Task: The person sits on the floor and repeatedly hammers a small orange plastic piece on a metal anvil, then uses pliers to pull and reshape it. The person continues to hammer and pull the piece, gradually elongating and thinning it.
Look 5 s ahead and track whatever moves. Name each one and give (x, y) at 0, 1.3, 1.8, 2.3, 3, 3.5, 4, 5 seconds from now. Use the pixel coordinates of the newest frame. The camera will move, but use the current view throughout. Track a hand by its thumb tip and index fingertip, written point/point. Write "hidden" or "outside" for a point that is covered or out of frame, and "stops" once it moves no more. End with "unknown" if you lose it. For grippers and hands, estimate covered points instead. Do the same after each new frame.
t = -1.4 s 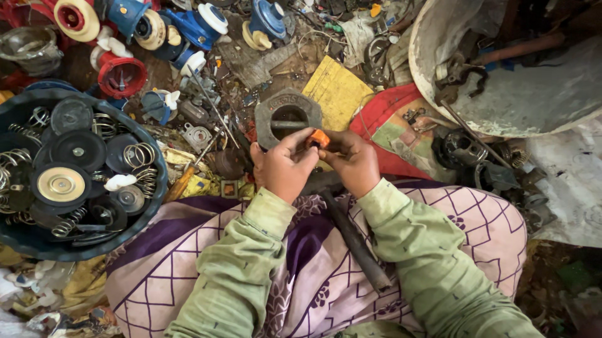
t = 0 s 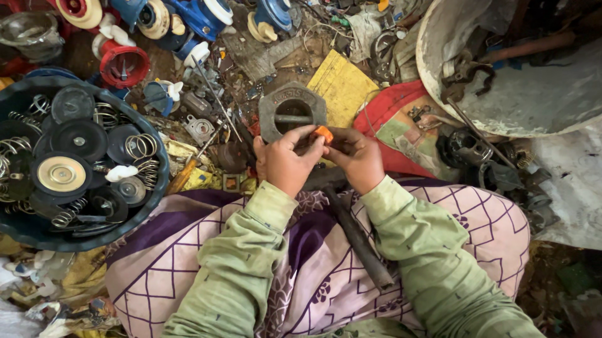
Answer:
small orange plastic piece: (323, 134) (319, 141) (321, 134) (325, 142) (319, 147) (321, 139) (323, 137) (320, 142)
left hand: (321, 141)/(318, 129) (318, 147)/(311, 130) (306, 140)/(308, 132) (320, 146)/(316, 137) (292, 133)/(297, 125) (304, 133)/(304, 126) (317, 139)/(311, 134) (318, 140)/(316, 128)
right hand: (320, 144)/(321, 124) (322, 154)/(324, 137) (325, 146)/(324, 129) (320, 150)/(319, 127) (319, 149)/(318, 129) (325, 143)/(322, 126) (325, 146)/(322, 128) (319, 148)/(317, 133)

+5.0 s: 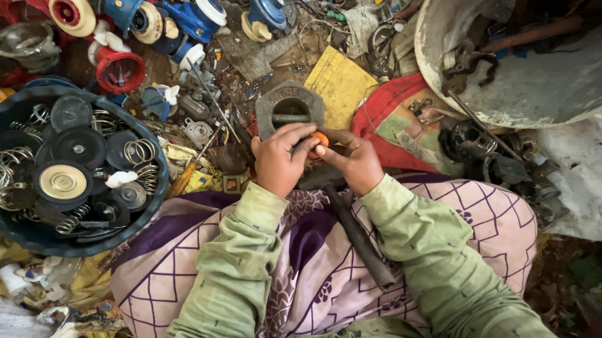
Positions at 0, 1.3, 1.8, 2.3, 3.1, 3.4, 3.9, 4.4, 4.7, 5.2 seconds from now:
small orange plastic piece: (320, 140) (330, 116) (339, 115) (335, 125) (325, 134) (318, 139) (317, 134) (314, 135) (314, 136) (178, 144)
left hand: (317, 138)/(315, 126) (283, 114)/(286, 107) (292, 115)/(298, 110) (302, 133)/(303, 111) (322, 145)/(309, 135) (319, 149)/(308, 137) (317, 147)/(312, 130) (318, 147)/(308, 140) (322, 138)/(312, 132) (191, 137)/(170, 136)
right hand: (319, 146)/(316, 131) (330, 131)/(336, 117) (330, 126)/(349, 99) (352, 127)/(343, 104) (333, 145)/(321, 121) (323, 154)/(313, 119) (324, 135)/(316, 122) (324, 136)/(316, 125) (323, 137)/(315, 125) (288, 143)/(286, 126)

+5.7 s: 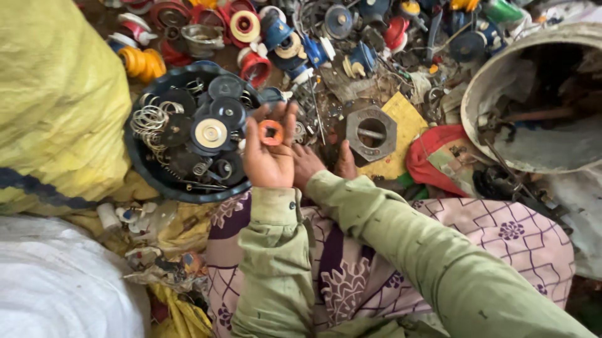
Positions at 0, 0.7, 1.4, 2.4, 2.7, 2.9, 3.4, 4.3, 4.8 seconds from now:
small orange plastic piece: (271, 132) (319, 152) (327, 158) (335, 160) (334, 161) (341, 165) (351, 169) stops
yellow-handled screwdriver: hidden (470, 205) (443, 192) (474, 212) (483, 219) (420, 195) (413, 188) (412, 190) (428, 192)
left hand: (242, 116)/(265, 101) (287, 119)/(317, 139) (291, 122)/(328, 147) (306, 124)/(336, 150) (302, 124)/(332, 151) (311, 126)/(338, 156) (323, 130)/(352, 148) (322, 132)/(353, 138) (320, 135)/(339, 159)
right hand: (277, 173)/(268, 149) (407, 182)/(474, 168) (405, 192)/(482, 177) (419, 198)/(490, 183) (425, 213)/(504, 194) (391, 192)/(442, 171) (386, 186)/(429, 160) (392, 188)/(442, 167) (402, 187)/(469, 169)

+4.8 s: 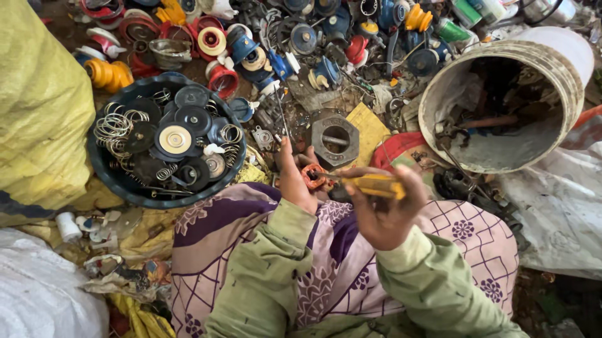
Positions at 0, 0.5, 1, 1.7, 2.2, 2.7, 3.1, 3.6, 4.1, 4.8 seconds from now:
small orange plastic piece: (313, 176) (312, 176) (313, 176) (317, 179) (313, 177) (306, 177) (305, 180) (308, 190) (308, 174) (330, 182)
yellow-handled screwdriver: (362, 184) (376, 185) (400, 187) (361, 189) (386, 203) (407, 214) (424, 210) (409, 215) (415, 169) (365, 164)
left hand: (283, 144)/(303, 167) (281, 147)/(305, 169) (283, 138)/(307, 163) (286, 141)/(313, 167) (281, 142)/(310, 168) (268, 143)/(301, 167) (268, 146)/(299, 171) (276, 152)/(307, 177) (283, 157)/(310, 162) (327, 193)/(321, 164)
right hand: (351, 186)/(400, 164) (359, 191)/(409, 168) (371, 196)/(428, 180) (347, 193)/(390, 167) (366, 207)/(417, 188) (375, 209)/(420, 202) (392, 213)/(411, 194) (375, 219)/(394, 198) (408, 177)/(450, 156) (340, 182)/(327, 183)

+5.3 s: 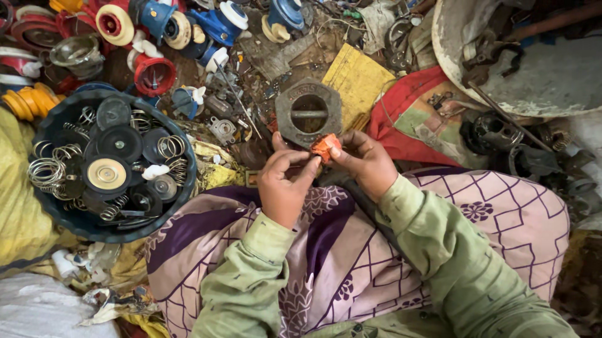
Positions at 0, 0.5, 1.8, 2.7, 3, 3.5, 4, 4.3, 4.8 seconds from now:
left hand: (316, 160)/(306, 154) (300, 163)/(291, 157) (324, 164)/(313, 163) (325, 167)/(311, 163) (327, 169)/(313, 159) (319, 160)/(323, 158) (325, 167)/(320, 161) (321, 169)/(318, 158) (317, 162)/(311, 151)

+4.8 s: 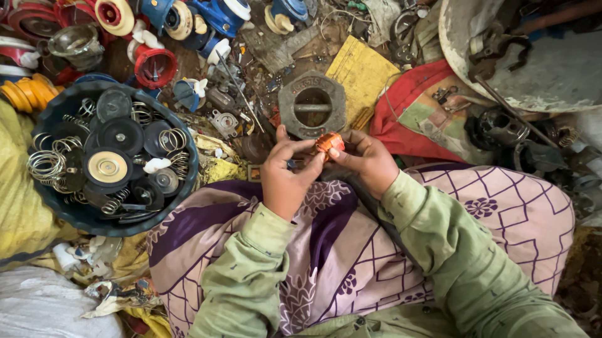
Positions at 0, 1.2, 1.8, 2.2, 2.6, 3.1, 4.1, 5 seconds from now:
left hand: (319, 156)/(313, 145) (306, 154)/(313, 148) (325, 163)/(324, 147) (322, 165)/(318, 161) (324, 170)/(318, 161) (328, 165)/(313, 164) (325, 170)/(316, 170) (249, 151)/(226, 107)
right hand: (335, 151)/(329, 142) (336, 150)/(330, 148) (336, 150)/(330, 143) (337, 151)/(329, 144) (333, 158)/(327, 150) (337, 150)/(329, 144) (331, 151)/(329, 146) (347, 138)/(328, 138)

